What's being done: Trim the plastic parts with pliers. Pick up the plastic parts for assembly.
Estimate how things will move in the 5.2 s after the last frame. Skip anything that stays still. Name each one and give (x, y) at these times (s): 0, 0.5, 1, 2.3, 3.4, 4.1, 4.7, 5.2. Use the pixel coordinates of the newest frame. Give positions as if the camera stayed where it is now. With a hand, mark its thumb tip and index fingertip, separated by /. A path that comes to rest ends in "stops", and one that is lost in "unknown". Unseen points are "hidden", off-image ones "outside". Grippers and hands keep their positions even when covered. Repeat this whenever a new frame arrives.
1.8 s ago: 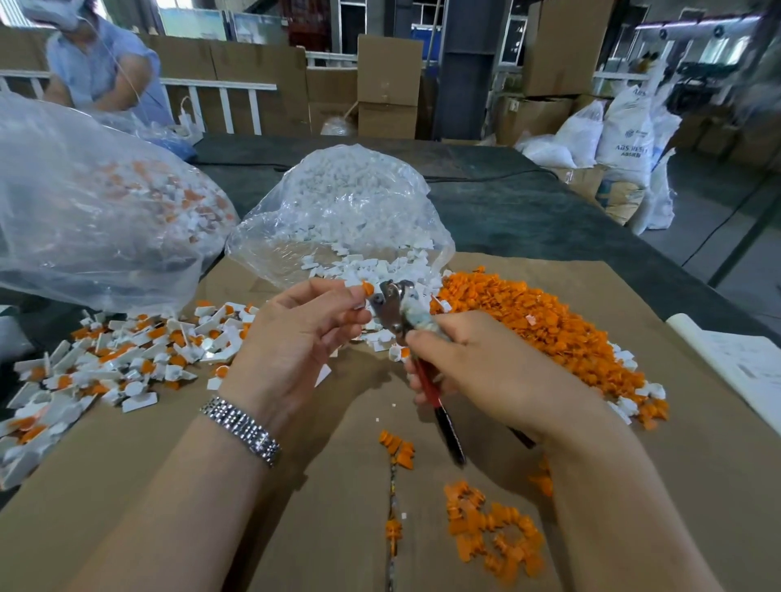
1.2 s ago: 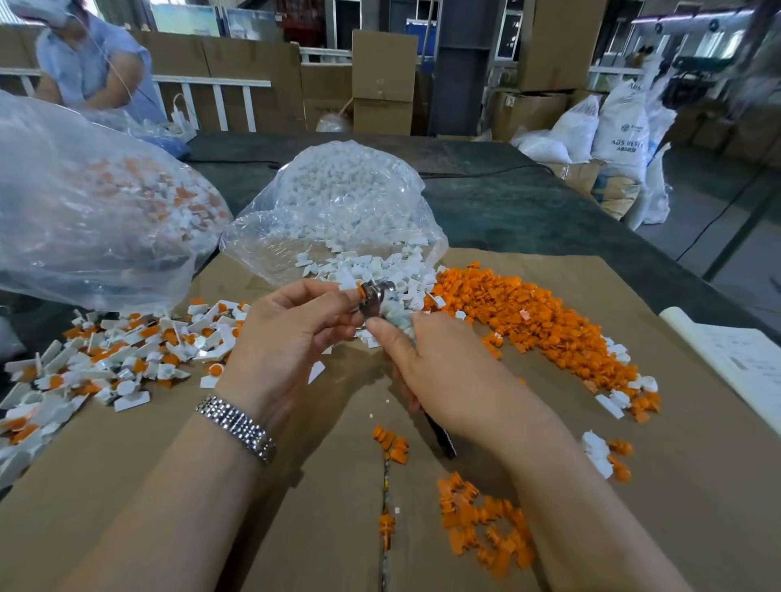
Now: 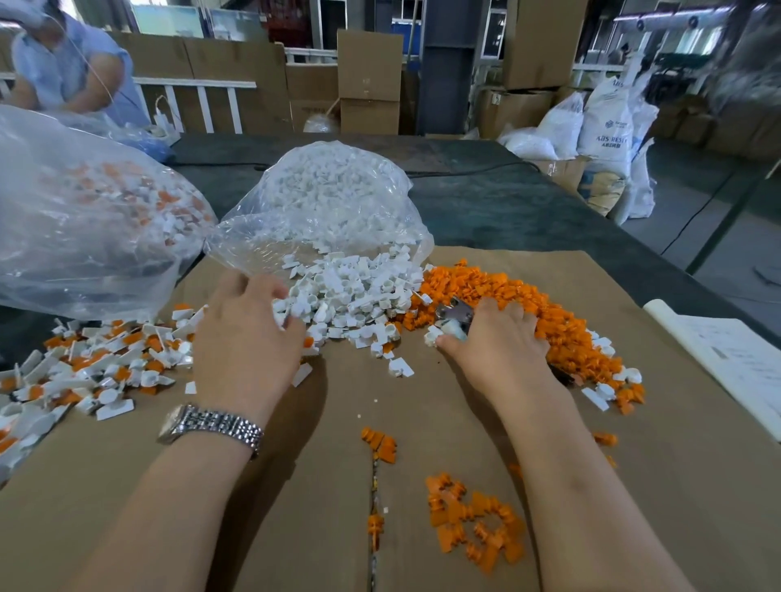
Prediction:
red and black handled pliers: (464, 325) (527, 360) stops
white plastic part: hidden hidden (371, 342) (373, 313) (361, 295) (358, 291) (355, 290) (351, 286)
orange plastic part: hidden hidden hidden (382, 298) (374, 292) (370, 285) (365, 293) hidden
left hand: (294, 310)/(285, 291) (388, 351)/(391, 335) (371, 354)/(372, 336) (375, 320)/(373, 294) (355, 311)/(364, 292) (354, 295)/(360, 285) (359, 298)/(357, 295) (363, 293)/(353, 288)
right hand: (439, 334)/(481, 309) (417, 328)/(392, 320) (415, 313)/(420, 313) (384, 297)/(385, 306) (378, 301)/(371, 271) (377, 298)/(371, 268) (368, 303)/(367, 289) (364, 294)/(370, 284)

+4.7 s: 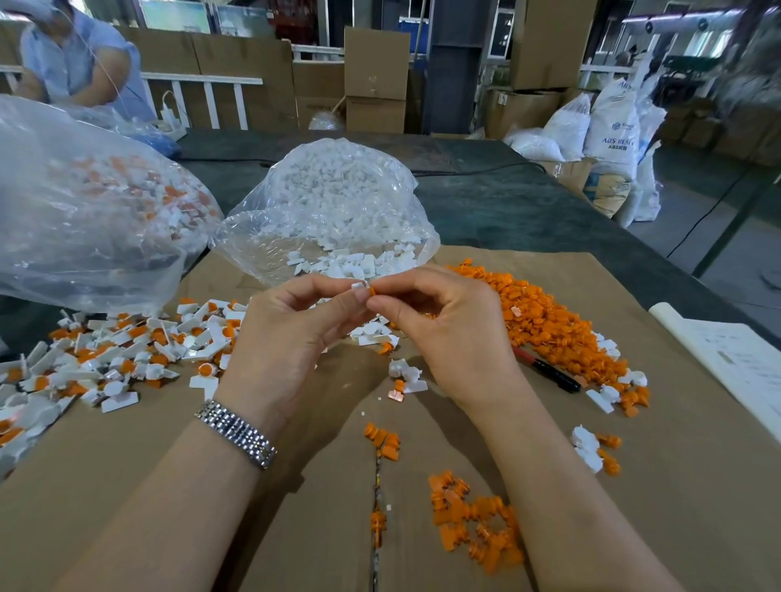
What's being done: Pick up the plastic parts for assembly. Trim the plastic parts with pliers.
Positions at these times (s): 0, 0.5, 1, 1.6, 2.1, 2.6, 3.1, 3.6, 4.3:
red and black handled pliers: (527, 358) (527, 358) (527, 358) (527, 358) (527, 358) (527, 358) (471, 329) (425, 337) (389, 334)
white plastic part: (361, 287) (357, 283) (377, 283) (369, 290) (368, 293) (366, 299) (351, 292) (338, 281) (346, 289)
orange plastic part: (371, 290) hidden hidden (375, 289) (374, 292) (371, 299) (357, 291) (343, 275) (350, 288)
left hand: (366, 295)/(364, 292) (370, 290)/(360, 285) (379, 296)/(373, 287) (369, 294)/(366, 293) (366, 297)/(365, 299) (364, 303)/(363, 300) (351, 291)/(349, 290) (335, 276)/(340, 274) (344, 288)/(340, 293)
right hand: (374, 300)/(373, 286) (370, 291)/(376, 281) (393, 284)/(386, 284) (402, 277)/(386, 281) (374, 303)/(374, 278) (365, 311)/(366, 285) (456, 342)/(487, 347) (408, 336)/(402, 346) (356, 316)/(389, 362)

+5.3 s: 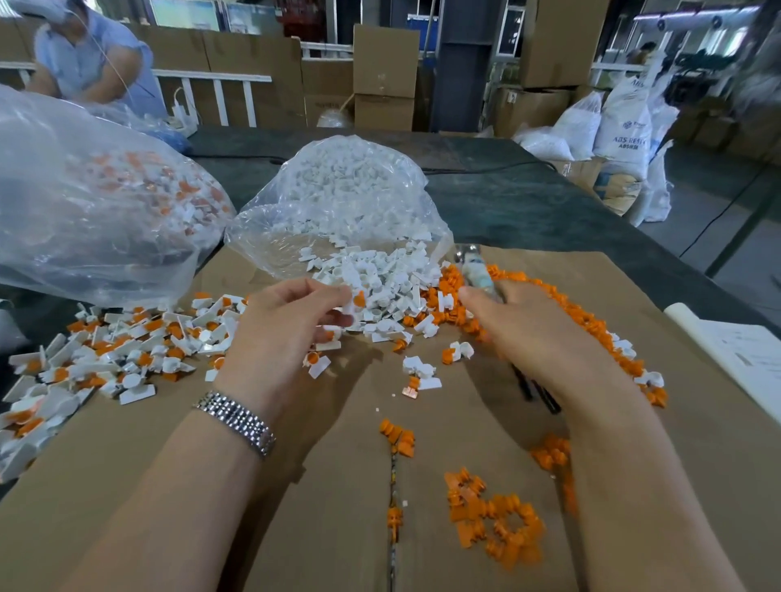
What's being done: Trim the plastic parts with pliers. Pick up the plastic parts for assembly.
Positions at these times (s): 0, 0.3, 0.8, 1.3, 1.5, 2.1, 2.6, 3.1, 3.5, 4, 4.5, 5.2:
red and black handled pliers: (488, 299) (495, 325) (591, 368) (591, 368) (591, 368) (591, 368) (591, 368) (591, 368) (591, 368) (521, 332) (486, 315) (401, 332)
white plastic part: (351, 300) (269, 298) hidden hidden hidden hidden hidden hidden hidden hidden hidden hidden
white plastic part: hidden hidden hidden (406, 342) (395, 307) (398, 292) (392, 293) (394, 289) (385, 298) (381, 298) (373, 290) (346, 274)
orange plastic part: hidden hidden hidden (434, 332) (426, 298) (410, 289) (405, 288) (407, 293) (392, 301) (388, 298) (380, 287) (352, 271)
left hand: (348, 288)/(347, 304) (277, 293)/(269, 286) (419, 359)/(429, 340) (403, 345)/(405, 338) (395, 309)/(395, 304) (395, 311)/(396, 295) (398, 305)/(389, 290) (396, 296)/(396, 291) (384, 303)/(387, 304) (382, 296)/(383, 299) (375, 286)/(376, 285) (345, 270)/(342, 273)
right hand: (459, 289)/(466, 318) (466, 332)/(503, 322) (455, 347)/(434, 334) (434, 319)/(434, 322) (435, 293)/(435, 293) (416, 290)/(411, 288) (400, 297)/(405, 291) (397, 310)/(402, 283) (388, 314)/(388, 287) (403, 301)/(416, 268) (476, 329)/(502, 346) (368, 319)/(394, 359)

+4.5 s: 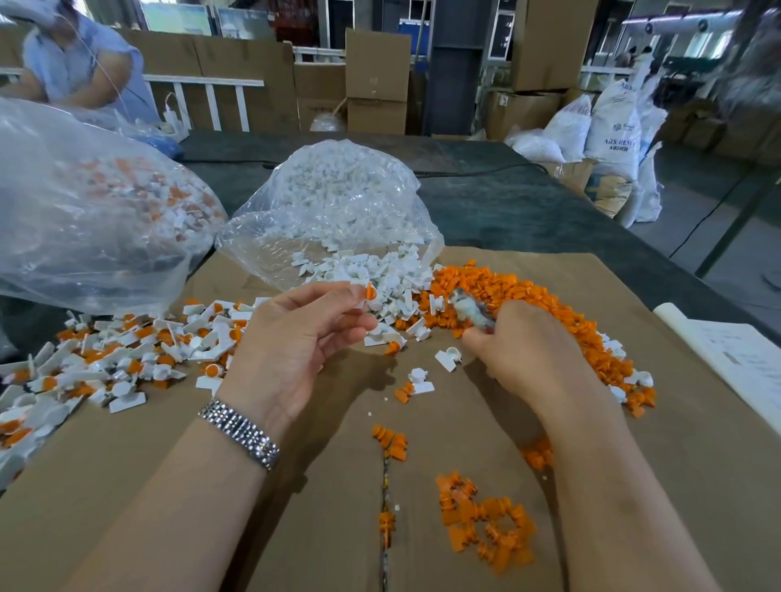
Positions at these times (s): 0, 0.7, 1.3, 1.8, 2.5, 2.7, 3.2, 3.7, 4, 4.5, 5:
red and black handled pliers: (477, 317) (388, 336) (391, 347) (468, 324) (502, 412) stops
white plastic part: (364, 294) (337, 279) (341, 282) (365, 298) (377, 321) hidden hidden hidden hidden hidden hidden
orange plastic part: (370, 292) (343, 276) (348, 279) (376, 293) (384, 329) (384, 328) hidden hidden hidden hidden hidden
white plastic part: hidden hidden hidden hidden hidden hidden hidden hidden hidden (394, 328) (394, 312)
orange plastic part: hidden hidden hidden hidden hidden hidden (403, 393) (420, 346) (429, 319) (417, 311) (402, 303)
left hand: (365, 290)/(366, 290) (335, 275)/(333, 278) (333, 274)/(337, 285) (359, 282)/(368, 293) (375, 311)/(378, 327) (376, 310)/(379, 324) (325, 300)/(330, 321) (367, 329)/(380, 316) (416, 359)/(432, 324) (394, 335)/(394, 327) (389, 322)/(400, 300)
right hand: (468, 332)/(493, 348) (359, 324)/(385, 362) (368, 317)/(373, 359) (445, 337)/(486, 324) (390, 327)/(386, 321) (390, 325)/(386, 321) (430, 331)/(417, 327) (394, 395)/(389, 388) (430, 320)/(426, 310) (438, 294)/(436, 297) (409, 298)/(408, 301)

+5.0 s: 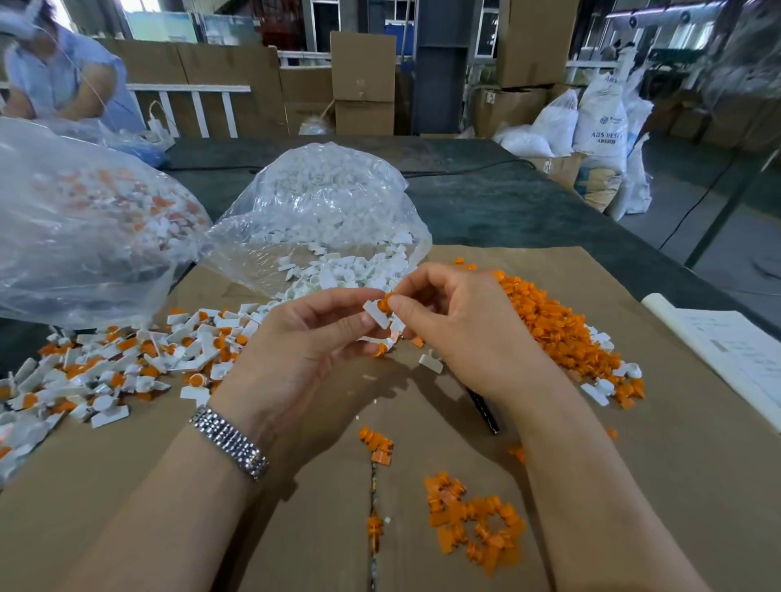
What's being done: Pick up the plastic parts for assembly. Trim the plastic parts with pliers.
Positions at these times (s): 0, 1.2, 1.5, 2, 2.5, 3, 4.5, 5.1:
red and black handled pliers: (481, 404) (481, 404) (481, 404) (481, 404) (481, 404) (481, 404) (361, 344) (442, 310)
white plastic part: (376, 314) (359, 302) (359, 302) (364, 299) (354, 303) (349, 303) (324, 296) hidden
orange plastic part: (384, 304) (373, 300) (373, 297) (377, 295) (368, 303) (362, 305) (331, 290) (285, 305)
left hand: (371, 325)/(382, 301) (354, 314)/(369, 294) (354, 311)/(367, 288) (349, 303)/(366, 293) (358, 310)/(363, 308) (353, 310)/(355, 309) (323, 298)/(322, 299) (272, 295)/(276, 296)
right hand: (390, 299)/(390, 302) (379, 311)/(367, 287) (377, 307)/(366, 282) (379, 309)/(373, 287) (367, 316)/(364, 291) (389, 308)/(402, 281) (344, 328)/(376, 365) (429, 311)/(446, 312)

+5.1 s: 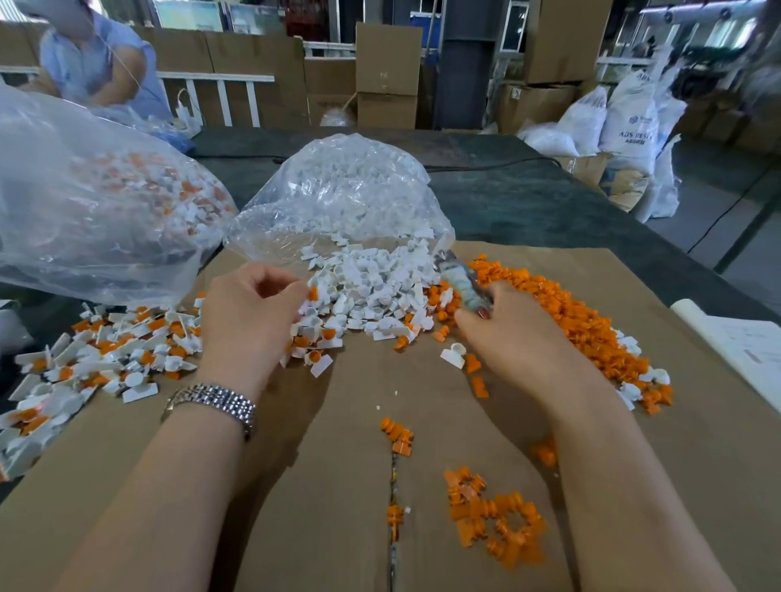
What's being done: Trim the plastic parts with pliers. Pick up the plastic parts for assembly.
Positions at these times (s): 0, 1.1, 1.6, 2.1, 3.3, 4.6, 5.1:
red and black handled pliers: (477, 303) (492, 357) (492, 357) (492, 357) (492, 357) (483, 352) (481, 296)
white plastic part: hidden (385, 350) (397, 300) (395, 298) (385, 292) (376, 290) (354, 274)
orange plastic part: hidden hidden hidden (410, 287) (401, 286) (386, 292) (361, 273)
left hand: (298, 282)/(303, 283) (381, 332)/(384, 333) (390, 316)/(396, 298) (391, 309)/(400, 283) (381, 299)/(396, 275) (378, 294)/(375, 292) (357, 277)/(352, 274)
right hand: (454, 305)/(470, 308) (464, 350)/(462, 343) (434, 287)/(426, 285) (422, 285)/(420, 287) (396, 305)/(408, 280) (446, 306)/(469, 282) (463, 299)/(479, 333)

